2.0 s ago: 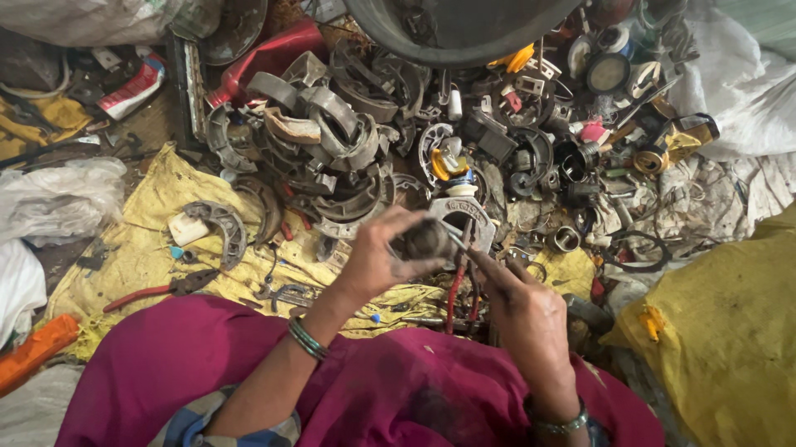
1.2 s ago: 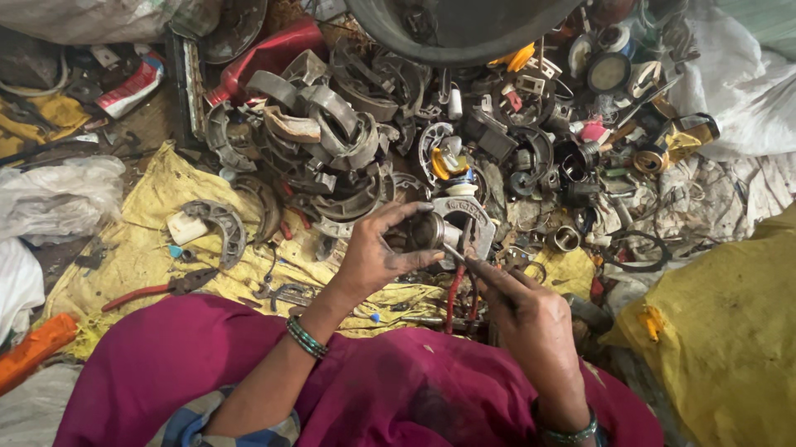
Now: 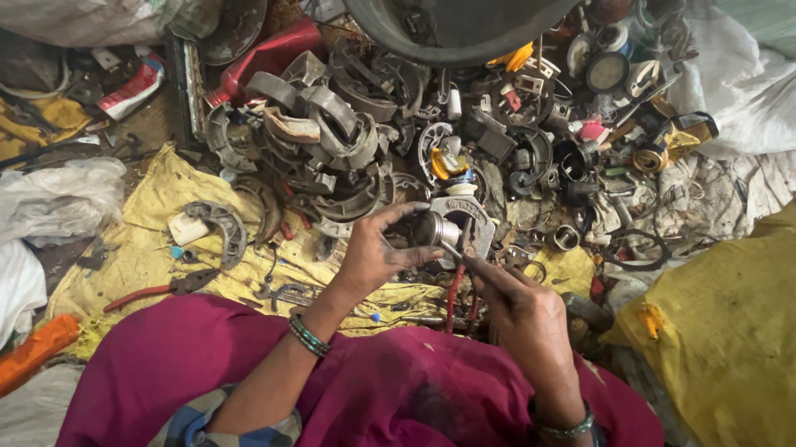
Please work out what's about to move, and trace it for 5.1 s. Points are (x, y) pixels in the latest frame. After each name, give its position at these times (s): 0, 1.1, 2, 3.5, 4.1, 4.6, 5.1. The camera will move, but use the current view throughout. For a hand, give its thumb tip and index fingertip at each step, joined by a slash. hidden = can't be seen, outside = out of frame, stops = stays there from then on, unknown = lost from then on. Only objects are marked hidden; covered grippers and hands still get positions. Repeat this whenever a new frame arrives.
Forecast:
small metal piston: (434, 231) (435, 237) (432, 247) (415, 222) (415, 225) (427, 228) (434, 256)
thin screwdriver: (465, 261) (471, 260) (391, 311) stops
left hand: (440, 257)/(429, 212) (442, 264)/(430, 214) (441, 278)/(441, 221) (425, 232)/(418, 214) (421, 229)/(421, 215) (437, 245)/(428, 209) (442, 282)/(441, 235)
right hand: (482, 284)/(472, 254) (486, 285)/(476, 255) (465, 262)/(467, 244) (467, 267)/(455, 259) (467, 254)/(464, 243) (479, 252)/(478, 242) (538, 237)/(540, 226)

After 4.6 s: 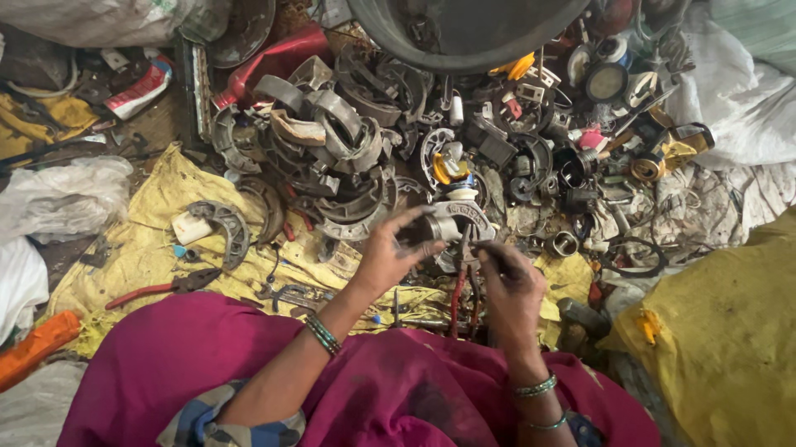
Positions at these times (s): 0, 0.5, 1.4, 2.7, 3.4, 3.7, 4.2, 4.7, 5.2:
small metal piston: (432, 230) (439, 258) (384, 187) (449, 248) (450, 253) (448, 252) (447, 252) (449, 254) (465, 232)
left hand: (442, 246)/(433, 211) (446, 283)/(446, 237) (399, 196)/(388, 176) (457, 274)/(456, 218) (454, 278)/(457, 224) (454, 273)/(451, 224) (455, 270)/(450, 225) (442, 241)/(444, 229) (428, 253)/(447, 234)
right hand: (483, 254)/(482, 244) (541, 240)/(543, 229) (501, 165)/(507, 138) (490, 242)/(468, 241) (481, 238)/(461, 239) (475, 239)/(458, 234) (472, 242)/(460, 235) (479, 247)/(459, 235) (492, 234)/(482, 222)

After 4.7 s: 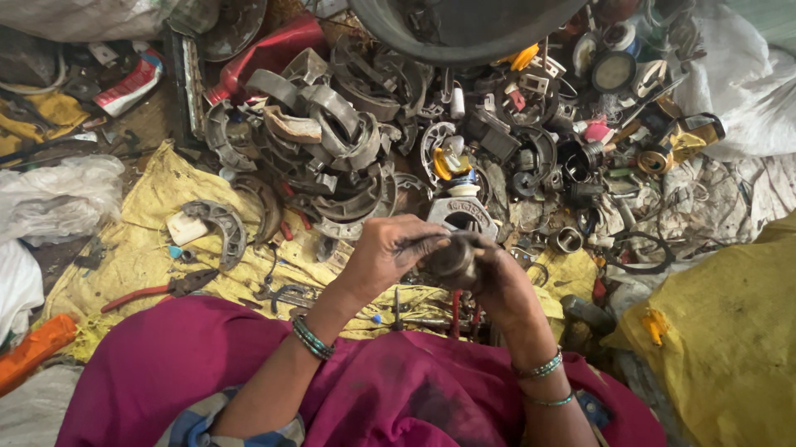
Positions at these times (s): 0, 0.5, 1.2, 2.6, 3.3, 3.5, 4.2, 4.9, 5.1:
small metal piston: (451, 258) (468, 234) (467, 235) (450, 240) (438, 243) (436, 243) (448, 243) stops
left hand: (444, 246)/(446, 233) (430, 258)/(449, 238) (434, 225)/(430, 215) (450, 275)/(457, 209) (448, 269)/(439, 219) (447, 264)/(437, 220) (442, 272)/(441, 221) (440, 280)/(450, 216) (441, 281)/(451, 219)
right hand: (482, 250)/(461, 237) (495, 237)/(485, 223) (496, 234)/(475, 225) (471, 250)/(459, 226) (463, 271)/(449, 226) (453, 276)/(452, 225) (449, 276)/(467, 226) (454, 268)/(463, 224) (458, 268)/(459, 228)

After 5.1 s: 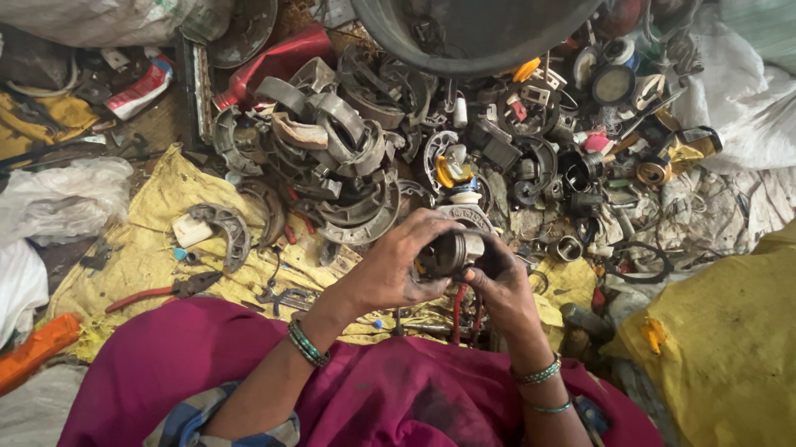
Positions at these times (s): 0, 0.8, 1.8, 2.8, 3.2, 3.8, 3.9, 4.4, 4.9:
small metal piston: (456, 251) (455, 254) (451, 234) (443, 241) (448, 242) (448, 247) (448, 247) (444, 248) (441, 238)
left hand: (448, 286)/(459, 224) (453, 284)/(457, 228) (453, 255)/(439, 212) (443, 254)/(437, 222) (458, 274)/(450, 216) (455, 273)/(452, 225) (457, 276)/(451, 224) (456, 268)/(450, 227) (455, 258)/(439, 213)
right hand: (464, 273)/(465, 234) (477, 258)/(468, 249) (457, 260)/(463, 241) (458, 259)/(457, 244) (470, 252)/(466, 252) (470, 250)/(464, 252) (470, 252)/(464, 255) (466, 253)/(459, 256) (472, 250)/(463, 249)

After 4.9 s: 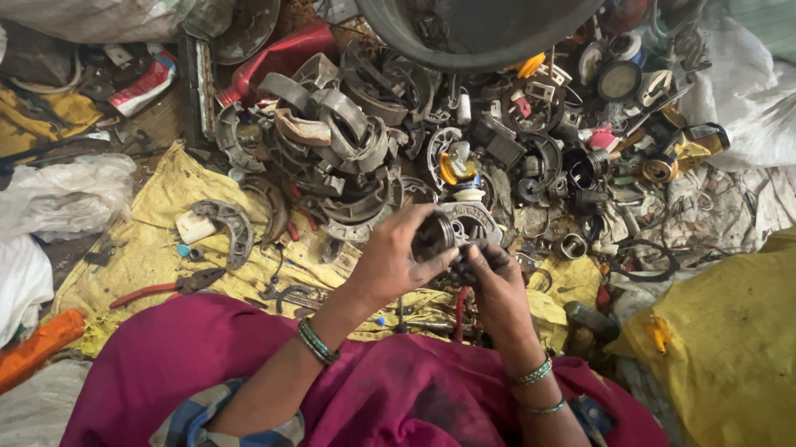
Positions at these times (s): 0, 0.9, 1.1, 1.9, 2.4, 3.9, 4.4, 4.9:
small metal piston: (443, 236) (451, 245) (458, 257) (457, 253) (462, 267) (452, 247) (446, 241) (442, 240)
left hand: (457, 257)/(442, 211) (452, 264)/(451, 220) (446, 256)/(456, 231) (394, 199)/(417, 184) (425, 257)/(448, 239) (447, 272)/(445, 203) (457, 261)/(446, 211) (449, 248)/(441, 217)
right hand: (474, 249)/(465, 248) (472, 250)/(464, 251) (483, 245)/(475, 244) (480, 251)/(471, 256) (462, 264)/(464, 258) (476, 252)/(464, 255) stops

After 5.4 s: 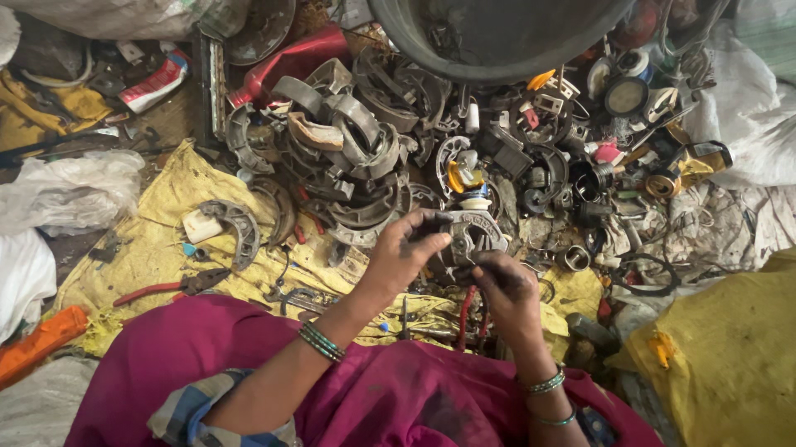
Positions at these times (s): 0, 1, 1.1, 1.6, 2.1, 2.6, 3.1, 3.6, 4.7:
small metal piston: (456, 252) (453, 257) (455, 252) (494, 253) (479, 245) (457, 250) (454, 243) (467, 251) (457, 253)
left hand: (447, 239)/(449, 228) (450, 239)/(446, 233) (447, 230)/(446, 226) (429, 203)/(426, 188) (421, 203)/(414, 187) (422, 207)/(413, 188) (424, 212)/(417, 197) (456, 259)/(452, 223) (458, 261)/(462, 240)
right hand: (475, 271)/(472, 260) (434, 276)/(464, 226) (443, 273)/(468, 229) (483, 258)/(519, 232) (462, 250)/(494, 227) (434, 267)/(457, 233) (436, 260)/(478, 224) (505, 241)/(475, 234) (457, 273)/(464, 257)

